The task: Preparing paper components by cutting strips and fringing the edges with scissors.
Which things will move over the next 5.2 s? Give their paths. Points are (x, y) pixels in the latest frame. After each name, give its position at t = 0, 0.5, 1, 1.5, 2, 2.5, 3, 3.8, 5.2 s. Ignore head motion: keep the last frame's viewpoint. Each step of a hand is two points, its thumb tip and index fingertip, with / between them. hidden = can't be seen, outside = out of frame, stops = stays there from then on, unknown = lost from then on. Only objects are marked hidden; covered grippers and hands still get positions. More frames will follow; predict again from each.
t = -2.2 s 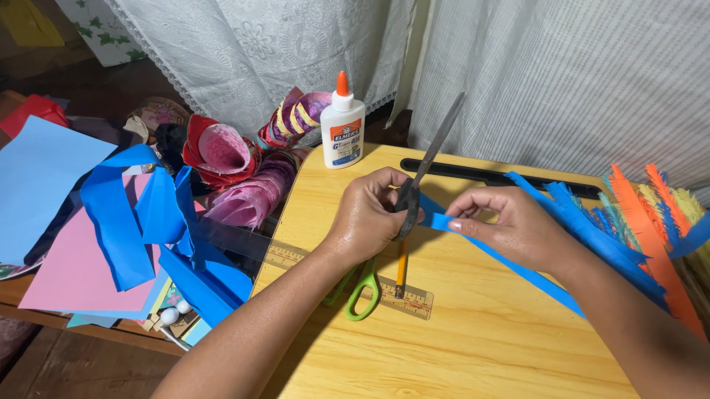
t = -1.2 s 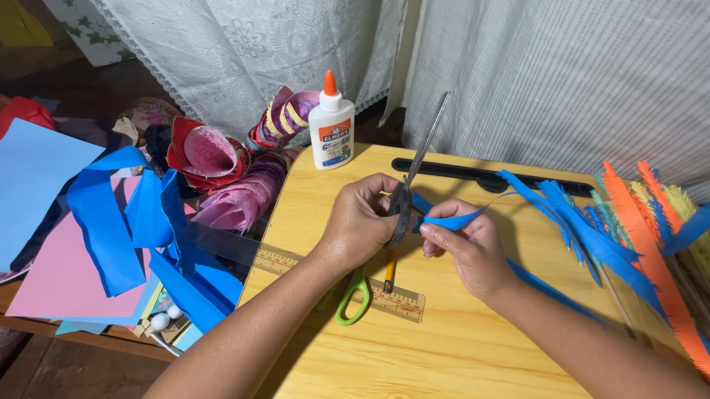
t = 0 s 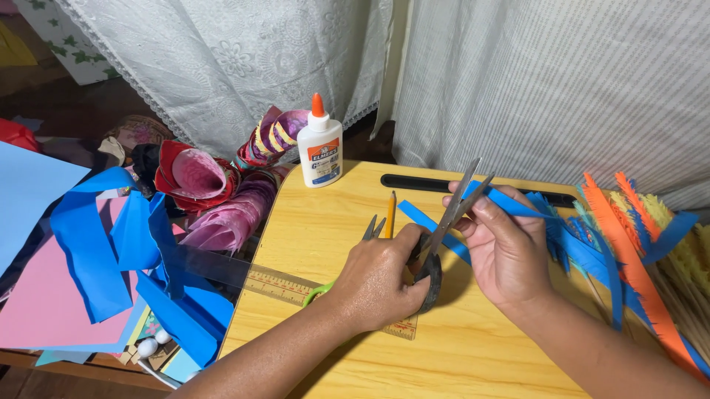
blue paper strip: (549, 218) (549, 224) (548, 224) (549, 224) (552, 223) (554, 225) (555, 225) (562, 232) (563, 231)

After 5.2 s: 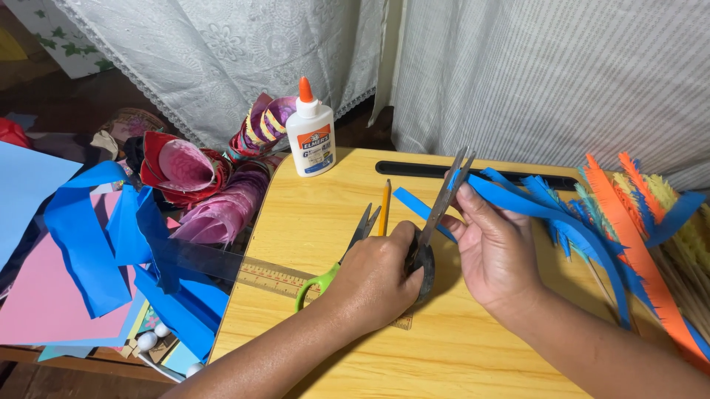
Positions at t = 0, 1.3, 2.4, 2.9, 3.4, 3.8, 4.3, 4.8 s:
blue paper strip: (562, 217) (566, 217) (583, 226) (570, 214) (560, 210) (560, 206) (567, 210) (561, 200)
left hand: (419, 265)/(408, 259) (418, 267)/(406, 259) (422, 273)/(413, 266) (423, 274)/(416, 267) (422, 271)/(413, 264) (428, 274)/(417, 267) (435, 272)/(419, 272) (427, 276)/(414, 270)
right hand: (460, 189)/(465, 185) (460, 189)/(465, 184) (458, 194)/(460, 182) (459, 194)/(458, 182) (459, 193)/(457, 185) (459, 193)/(460, 189) (471, 193)/(489, 166) (472, 185)/(478, 171)

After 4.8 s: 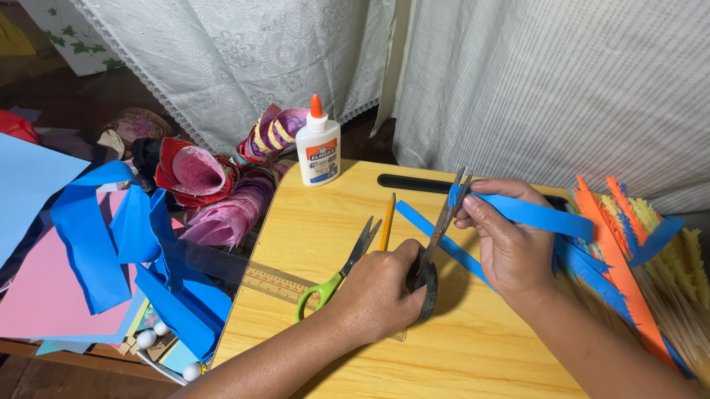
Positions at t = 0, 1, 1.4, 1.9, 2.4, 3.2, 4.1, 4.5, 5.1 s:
blue paper strip: (549, 219) (546, 228) (544, 230) (542, 229) stops

